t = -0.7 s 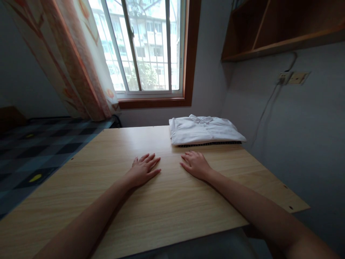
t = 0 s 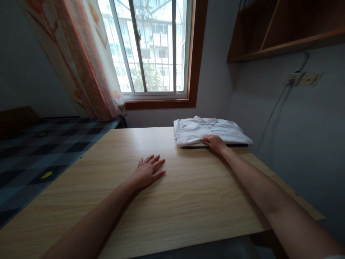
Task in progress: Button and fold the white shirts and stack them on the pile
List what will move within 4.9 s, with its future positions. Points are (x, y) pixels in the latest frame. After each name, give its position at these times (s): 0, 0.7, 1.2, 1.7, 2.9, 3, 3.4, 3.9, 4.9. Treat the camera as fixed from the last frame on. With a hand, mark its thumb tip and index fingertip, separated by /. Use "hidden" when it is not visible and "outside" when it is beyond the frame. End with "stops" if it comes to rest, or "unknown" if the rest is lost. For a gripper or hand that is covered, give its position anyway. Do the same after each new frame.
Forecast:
white collared shirt: (210, 130) (189, 165) (187, 179) (188, 179) (190, 179) (190, 179) (189, 179) (188, 179) (192, 177)
left hand: (165, 171)/(164, 160) (136, 145)/(139, 142) (178, 153)/(183, 149) (182, 155)/(185, 153) (184, 156)/(185, 154) (185, 156)/(185, 155) (185, 157)/(185, 156) (185, 155)/(185, 157) (190, 170)/(191, 174)
right hand: (202, 140)/(200, 139) (175, 191)/(173, 189) (189, 151)/(183, 148) (188, 152)/(188, 153) (188, 151)/(189, 153) (188, 152)/(189, 153) (187, 153)/(187, 154) (188, 155)/(185, 155) (200, 140)/(201, 145)

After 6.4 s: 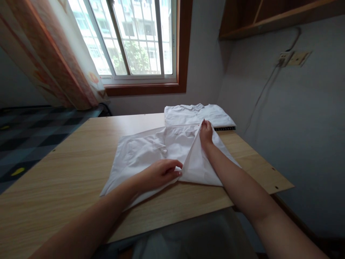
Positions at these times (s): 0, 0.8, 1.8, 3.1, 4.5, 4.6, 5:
white collared shirt: (172, 157) (174, 157) (172, 150) (167, 171) (169, 175) stops
left hand: (181, 173)/(182, 173) (184, 173)/(183, 174) (170, 150)/(169, 152) unknown
right hand: (204, 119)/(202, 126) (199, 122)/(198, 128) (189, 130)/(185, 120) (187, 120)/(191, 118) (172, 147)/(174, 151) stops

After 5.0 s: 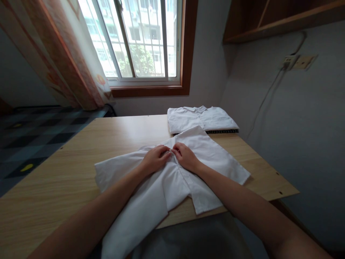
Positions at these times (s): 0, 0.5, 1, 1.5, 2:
left hand: (170, 152)/(170, 156) (170, 150)/(167, 156) (169, 153)/(168, 158) (176, 156)/(170, 162) (178, 157)/(178, 157)
right hand: (174, 150)/(174, 153) (171, 155)/(171, 154) (174, 154)/(171, 157) (176, 149)/(177, 154) (182, 139)/(181, 141)

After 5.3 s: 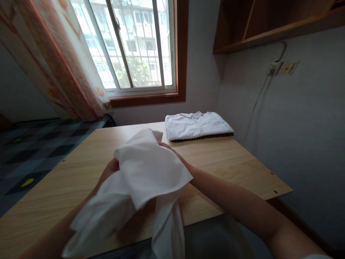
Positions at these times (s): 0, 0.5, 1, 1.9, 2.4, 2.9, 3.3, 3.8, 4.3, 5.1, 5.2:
white collared shirt: hidden hidden (82, 149) (91, 152) stops
white collared shirt: (198, 125) (198, 125) (197, 125) (174, 181) (176, 192) (176, 191) (176, 191) (176, 191) (176, 191) (176, 187) (176, 187)

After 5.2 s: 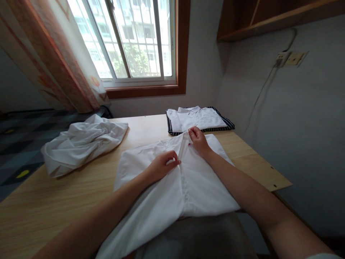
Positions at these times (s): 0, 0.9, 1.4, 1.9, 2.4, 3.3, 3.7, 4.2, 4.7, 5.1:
white collared shirt: (174, 180) (178, 173) (178, 173) (177, 171) (171, 163) (166, 176) (170, 180) stops
left hand: (180, 162)/(176, 164) (189, 181)/(186, 181) (189, 179)/(186, 182) (184, 194)/(171, 190) (181, 162)/(178, 167) unknown
right hand: (189, 130)/(190, 135) (204, 122)/(203, 126) (202, 124)/(202, 126) unknown

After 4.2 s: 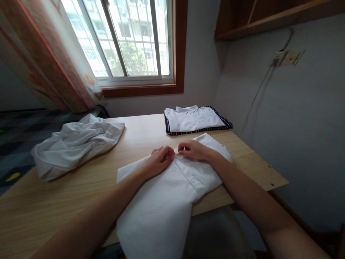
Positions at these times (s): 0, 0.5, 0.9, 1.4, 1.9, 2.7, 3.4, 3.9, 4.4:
white collared shirt: (168, 181) (169, 182) (168, 182) (169, 181) (171, 173) (168, 168) (164, 167) (176, 168) (177, 184)
left hand: (172, 156)/(174, 156) (175, 156)/(174, 156) (173, 155)/(173, 158) (169, 151)/(162, 158) (182, 157)/(185, 157) (176, 156)/(180, 156) (164, 145)/(159, 152) (95, 117)/(97, 132) (150, 160)/(142, 145)
right hand: (178, 153)/(180, 155) (177, 151)/(179, 155) (177, 155)/(177, 157) (179, 145)/(183, 150) (193, 129)/(190, 130) (189, 130)/(188, 131) (180, 140)/(186, 148) (233, 105)/(218, 109) (197, 150)/(197, 143)

